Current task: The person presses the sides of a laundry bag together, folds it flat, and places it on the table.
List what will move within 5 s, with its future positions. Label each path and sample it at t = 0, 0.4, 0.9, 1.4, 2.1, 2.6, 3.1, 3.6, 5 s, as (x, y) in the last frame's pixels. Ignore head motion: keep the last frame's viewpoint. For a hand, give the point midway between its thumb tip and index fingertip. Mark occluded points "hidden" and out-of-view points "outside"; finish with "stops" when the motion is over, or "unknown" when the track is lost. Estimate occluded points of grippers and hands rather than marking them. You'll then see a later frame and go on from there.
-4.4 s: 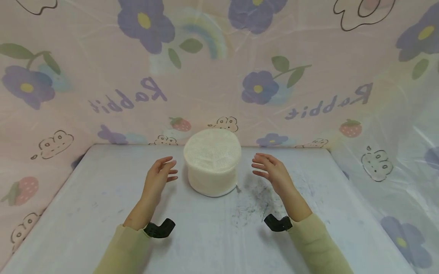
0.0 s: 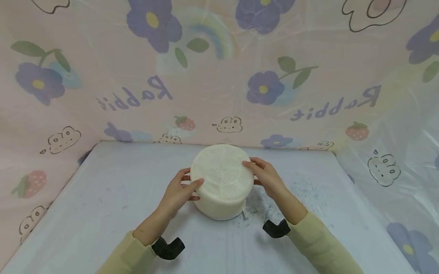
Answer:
left hand: (199, 176) (200, 174) (199, 173) (200, 174) (199, 176) (195, 175) (202, 175) (210, 178) (220, 186)
right hand: (246, 161) (247, 167) (248, 174) (247, 181) (247, 186) (252, 181) (251, 175) (243, 176) (231, 182)

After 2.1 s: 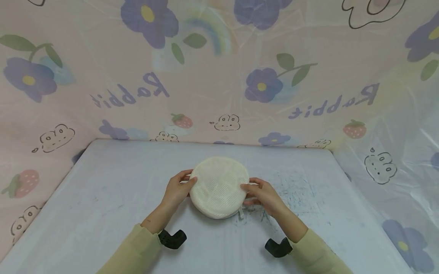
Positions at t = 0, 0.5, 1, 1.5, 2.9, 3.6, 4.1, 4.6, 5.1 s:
left hand: (197, 175) (193, 174) (200, 174) (208, 177) (218, 185) (220, 189) (220, 191) unknown
right hand: (245, 184) (250, 179) (249, 174) (241, 175) (229, 180) (226, 186) unknown

